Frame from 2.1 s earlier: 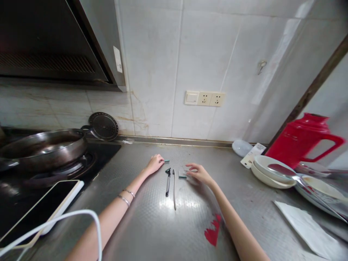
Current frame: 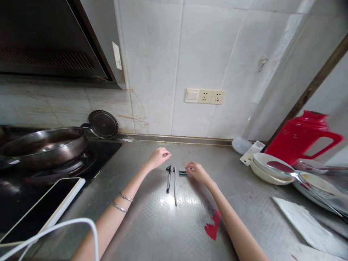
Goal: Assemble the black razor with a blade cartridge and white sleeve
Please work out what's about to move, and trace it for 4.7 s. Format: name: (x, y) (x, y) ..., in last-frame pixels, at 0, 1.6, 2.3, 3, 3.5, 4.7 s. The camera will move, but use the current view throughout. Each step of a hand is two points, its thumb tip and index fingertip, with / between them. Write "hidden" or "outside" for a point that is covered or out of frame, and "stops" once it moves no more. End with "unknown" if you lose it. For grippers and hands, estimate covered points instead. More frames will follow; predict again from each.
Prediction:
black razor handle: (169, 179) (214, 177) stops
white toothbrush: (175, 186) hidden (204, 181) (223, 181) stops
green blade cartridge: (183, 172) (183, 171) (183, 171) (183, 171) (183, 171) (234, 184)
clear plastic cartridge case: (183, 173) (183, 173) (183, 173) (183, 173) (184, 172) (233, 183)
right hand: (187, 170)/(185, 170) (216, 181)/(220, 184) (205, 182)/(205, 189) (222, 178)/(222, 181) (221, 174)/(224, 176) (232, 181)/(226, 170)

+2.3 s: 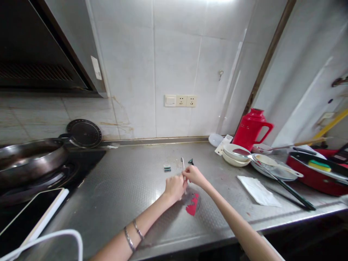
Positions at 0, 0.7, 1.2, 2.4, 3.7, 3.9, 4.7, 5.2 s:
white toothbrush: (184, 172) (201, 171) stops
green blade cartridge: (167, 168) (167, 168) (167, 168) (203, 168) stops
clear plastic cartridge case: (167, 168) (167, 168) (167, 168) (203, 168) stops
left hand: (185, 180)/(182, 182) (166, 174)/(164, 166) (166, 172)/(166, 164) (169, 174)/(166, 164) (142, 170)/(142, 175) stops
right hand: (185, 173)/(186, 179) (200, 169)/(201, 172) (198, 165)/(202, 166) (206, 169)/(202, 161) (171, 168)/(174, 173) (169, 170)/(172, 174) (170, 169)/(172, 174) (194, 168)/(196, 169)

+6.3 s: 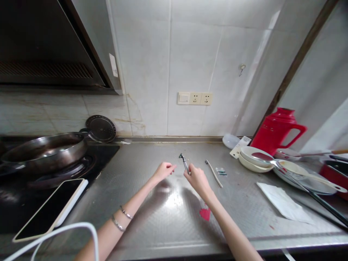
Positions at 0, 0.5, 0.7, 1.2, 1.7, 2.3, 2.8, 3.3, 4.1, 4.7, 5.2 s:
black razor handle: (185, 164) (173, 170) (172, 172) (162, 168) stops
white toothbrush: (214, 174) (214, 174) (214, 174) (214, 174) (214, 173) (181, 169) (172, 172) stops
green blade cartridge: (222, 172) (222, 172) (222, 172) (222, 172) (222, 172) (222, 172) (222, 172) (222, 172) (221, 171) (194, 173) (185, 170)
clear plastic cartridge case: (221, 171) (221, 171) (221, 171) (221, 171) (221, 171) (221, 171) (221, 171) (221, 171) (222, 171) (194, 172) (185, 171)
left hand: (175, 165)/(173, 173) (176, 170)/(171, 177) (172, 170)/(168, 175) (164, 167)/(162, 169) (165, 169)/(161, 173) (160, 168)/(159, 173) (160, 171)/(159, 176) (157, 163)/(155, 169) (170, 166)/(168, 169) (192, 183)/(190, 168) (185, 177)/(182, 167)
right hand: (187, 172)/(189, 173) (176, 179)/(176, 178) (174, 181)/(177, 181) (208, 177)/(209, 178) (215, 176)/(217, 177) (182, 174)/(184, 178) (173, 174)/(175, 177) (221, 171)/(215, 162) (222, 174)/(220, 165) (198, 179)/(193, 164) (195, 178)/(191, 160)

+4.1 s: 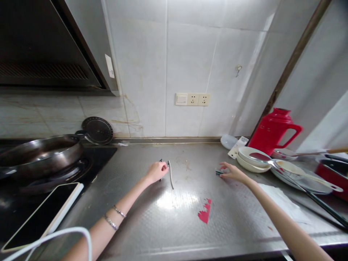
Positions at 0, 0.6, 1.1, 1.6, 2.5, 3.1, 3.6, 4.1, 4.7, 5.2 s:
black razor handle: (161, 170) (161, 170) (161, 170) (161, 170) (161, 170) (160, 169) (159, 165) (158, 164) (158, 164) (159, 152)
green blade cartridge: (220, 172) (192, 175) (183, 172) (178, 169) stops
clear plastic cartridge case: (220, 172) (192, 174) (183, 172) (178, 169) stops
left hand: (168, 168)/(166, 171) (190, 185)/(188, 169) (183, 178)/(180, 169) (177, 175)/(175, 168) (149, 167)/(149, 171) (160, 168)/(157, 170) (163, 163)/(162, 165) (161, 157)/(163, 163) (161, 158)/(162, 163) (163, 151)/(163, 151)
right hand: (221, 175)/(219, 166) (197, 180)/(191, 166) (193, 180)/(189, 162) (196, 173)/(194, 167) (192, 163)/(194, 168) (192, 163)/(194, 168) (192, 163)/(195, 168) (192, 163)/(195, 168) (192, 163)/(195, 168) (184, 161)/(187, 167)

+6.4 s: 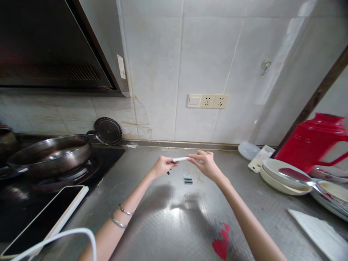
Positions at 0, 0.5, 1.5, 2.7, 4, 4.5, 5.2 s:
black razor handle: (171, 168) (173, 169) (179, 166) (178, 165) (174, 167) (174, 160) (175, 159)
right hand: (190, 159)/(187, 155) (191, 159)/(188, 157) (194, 159)/(191, 159) (196, 161)/(193, 160) (193, 161)/(188, 150) (192, 165)/(187, 160) (193, 161)/(191, 153)

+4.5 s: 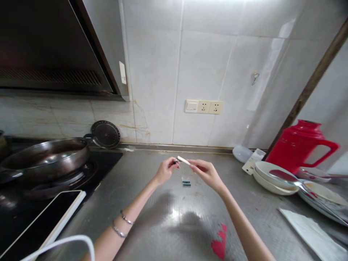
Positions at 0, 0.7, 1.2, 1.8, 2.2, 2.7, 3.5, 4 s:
white toothbrush: (193, 166) (194, 165) (190, 173) (187, 186) (188, 183) (183, 187) (179, 193) (205, 149)
left hand: (179, 164)/(179, 164) (178, 166)/(177, 164) (178, 166)/(178, 171) (177, 165)/(176, 171) (180, 168)/(179, 174) (180, 169)/(179, 174) (179, 168)/(178, 171) (180, 164)/(177, 169)
right hand: (192, 167)/(186, 162) (192, 164)/(189, 156) (188, 172)/(185, 164) (186, 176)/(185, 167) (184, 175)/(188, 166) (183, 176)/(185, 167) (177, 181)/(180, 170) (206, 148)/(200, 146)

